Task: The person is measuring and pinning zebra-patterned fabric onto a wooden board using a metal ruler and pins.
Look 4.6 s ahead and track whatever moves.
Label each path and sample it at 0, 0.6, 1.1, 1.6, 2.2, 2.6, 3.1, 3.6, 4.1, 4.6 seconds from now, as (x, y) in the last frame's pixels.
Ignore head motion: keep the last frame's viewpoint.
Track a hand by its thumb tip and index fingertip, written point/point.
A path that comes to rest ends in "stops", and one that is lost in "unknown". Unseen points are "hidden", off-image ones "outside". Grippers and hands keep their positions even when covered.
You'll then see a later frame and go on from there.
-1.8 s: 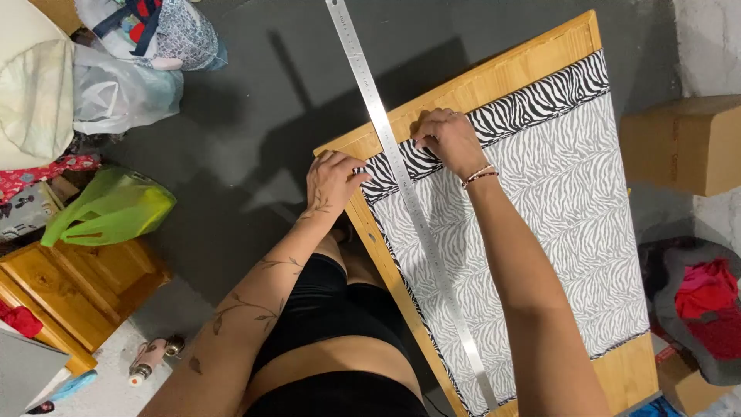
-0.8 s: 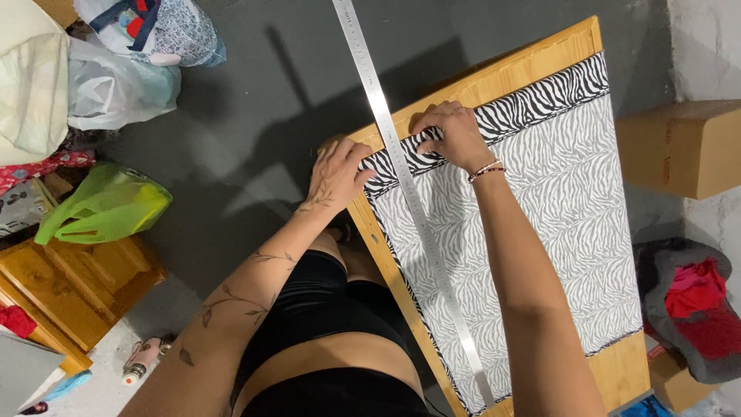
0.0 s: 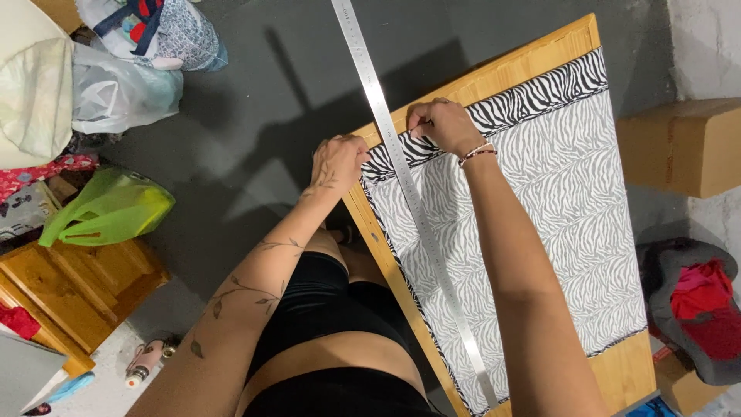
long metal ruler: (408, 185) (408, 185) (408, 185) (408, 185) (408, 185) (408, 185) (411, 226) (403, 213) (398, 207) (394, 203)
left hand: (367, 157)/(367, 154) (372, 178)/(379, 161) (383, 201)/(389, 169) (373, 204)/(378, 165) (371, 186)/(381, 188) (383, 197)/(379, 193) (379, 185)/(388, 168) (386, 198)/(391, 170) (384, 192)/(398, 175) (385, 195)/(398, 174)
right hand: (406, 134)/(407, 131) (415, 140)/(421, 138) (412, 156)/(411, 131) (410, 156)/(412, 129) (432, 244)/(440, 230) (456, 316)/(481, 316) (487, 384)/(507, 403) (482, 380)/(505, 402) (482, 380)/(501, 398) (483, 381)/(500, 397)

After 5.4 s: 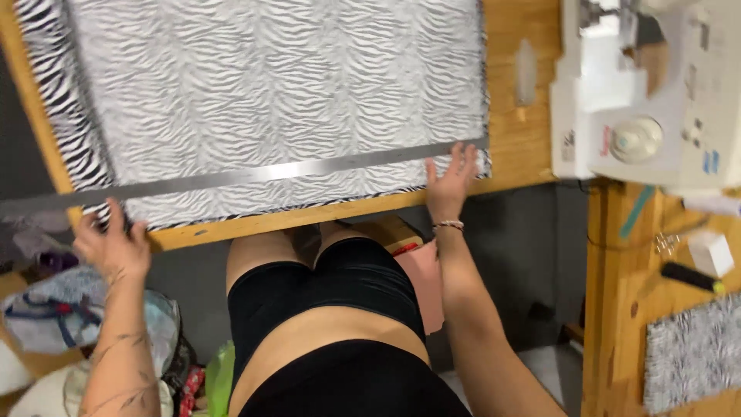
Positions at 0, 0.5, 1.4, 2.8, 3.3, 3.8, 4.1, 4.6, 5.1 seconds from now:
left hand: (139, 216)/(115, 200) (135, 223)/(106, 214) (133, 234)/(93, 238) (125, 245)/(105, 236) (130, 242)/(105, 231) (118, 238)/(107, 238) (115, 241)/(105, 242) (83, 236)/(70, 228) (113, 226)/(80, 218)
right hand: (429, 160)/(458, 143) (433, 161)/(456, 144) (438, 155)/(464, 144) (108, 189)/(96, 191) (106, 190)/(89, 192) (115, 183)/(99, 184) stops

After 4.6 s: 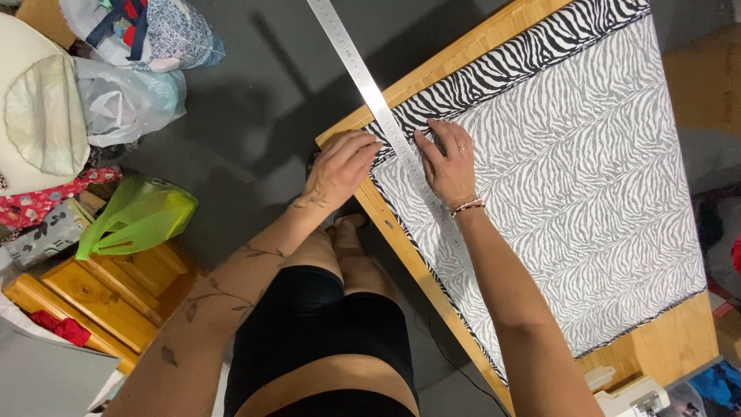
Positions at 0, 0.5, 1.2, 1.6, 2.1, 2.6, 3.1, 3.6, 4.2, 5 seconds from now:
long metal ruler: (404, 153) (404, 153) (404, 153) (404, 153) (404, 153) (404, 153) (404, 153) (404, 153) (405, 169) (409, 161)
left hand: (374, 155)/(380, 145) (381, 164)/(383, 138) (376, 161)/(387, 136) (379, 161)/(397, 139) (375, 176)/(399, 148) (395, 188)/(410, 161) (384, 174)/(399, 150) (388, 173)/(404, 152) (391, 163)/(394, 138) (386, 157)/(390, 136)
right hand: (422, 146)/(414, 133) (423, 146)/(416, 134) (392, 152)/(387, 132) (402, 177)/(403, 156) (490, 313)/(514, 311) (510, 355)/(534, 364) (524, 364)/(544, 378) (523, 362)/(538, 367) (521, 351)/(532, 356) (521, 350)/(537, 358)

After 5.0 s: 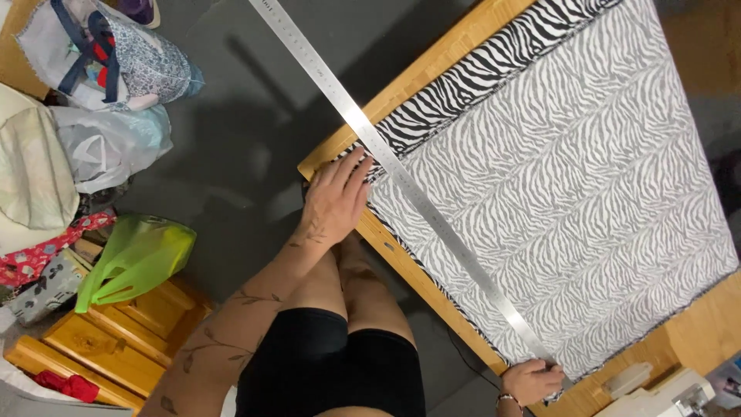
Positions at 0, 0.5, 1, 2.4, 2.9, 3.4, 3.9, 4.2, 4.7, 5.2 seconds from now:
long metal ruler: (399, 174) (399, 176) (402, 192) stops
clear plastic pin container: (628, 380) (628, 380) (628, 380) (523, 288) (523, 269) (522, 261) (534, 267) (533, 247) (533, 217) (543, 226)
clear plastic container lid: hidden hidden hidden (550, 330) (580, 318) stops
small sewing pin: hidden hidden hidden hidden hidden hidden (580, 292) (594, 291) (552, 272) (563, 283)
left hand: (369, 183)/(370, 159) (353, 183)/(371, 170) (362, 197)/(377, 179) (513, 280)/(541, 286) (527, 301)/(552, 285) (534, 283)/(552, 284) (514, 269)/(543, 260) (523, 263)/(539, 245) (525, 237)/(542, 213) (385, 246)/(392, 233)
right hand: (545, 361)/(564, 369) (547, 366)/(563, 370) (562, 387)/(574, 390) (574, 365)/(605, 361) (602, 334)/(613, 320) (549, 290)/(550, 277) (577, 292)/(587, 289) (595, 290)/(605, 289) (550, 279)/(555, 276) (564, 287)/(568, 283)

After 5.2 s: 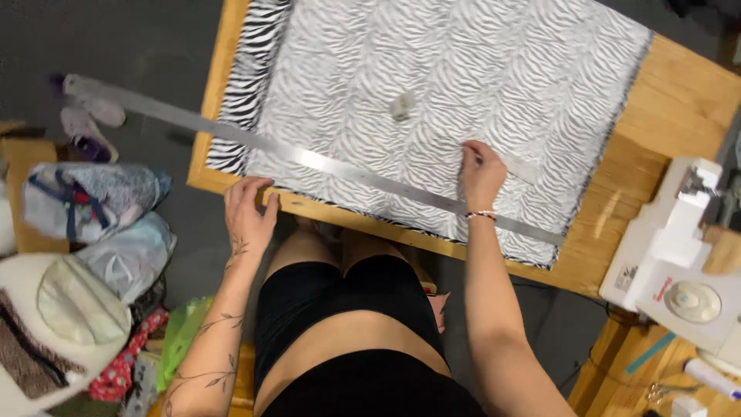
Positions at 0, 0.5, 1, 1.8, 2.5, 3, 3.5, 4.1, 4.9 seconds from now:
zebra-patterned fabric: (423, 104) (423, 104) (423, 104) (423, 104) (417, 85) (415, 83) (427, 101) stops
small sewing pin: (463, 145) (424, 138) (229, 154) (233, 155) (238, 158) (233, 158) hidden hidden hidden
left hand: (275, 196)/(270, 182) (234, 188)/(225, 174) (227, 194)/(226, 179) (235, 203)/(225, 180) (238, 204)/(228, 174) (243, 205)/(228, 173) (240, 210)/(228, 178) (259, 214)/(244, 167) (415, 138)/(396, 91)
right hand: (467, 148)/(467, 142) (427, 140)/(426, 136) (234, 148)/(230, 154) (240, 151)/(242, 155) (240, 160)/(242, 159) (233, 168)/(233, 159) (246, 161)/(231, 151) (401, 161)/(402, 154) (443, 149)/(449, 150)

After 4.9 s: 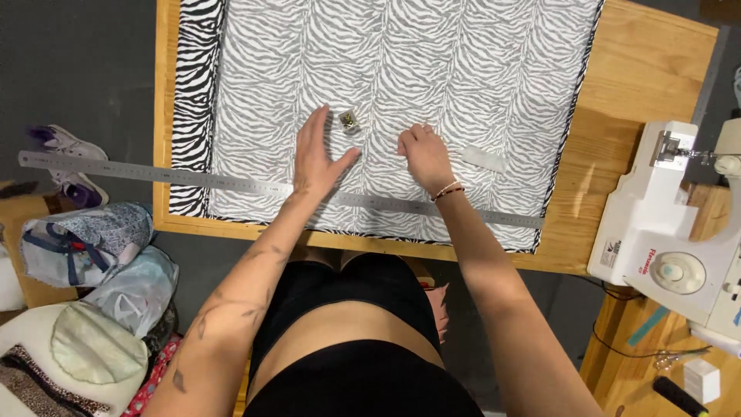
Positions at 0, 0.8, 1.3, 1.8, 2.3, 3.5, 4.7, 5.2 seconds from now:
clear plastic pin container: (350, 120) (425, 139) (606, 168) stops
left hand: (357, 151)/(327, 108) (427, 155)/(435, 123) (362, 180)/(362, 162) (392, 196)/(374, 157) (408, 176)/(403, 131) (350, 183)/(358, 164) (364, 193)/(372, 184) (369, 199)/(368, 183)
right hand: (398, 152)/(405, 151) (422, 154)/(447, 114) (608, 166)/(623, 167) (460, 168)/(469, 149) (399, 160)/(408, 140) (435, 120)/(434, 123) (420, 158)/(423, 160) (470, 21)/(468, 4)

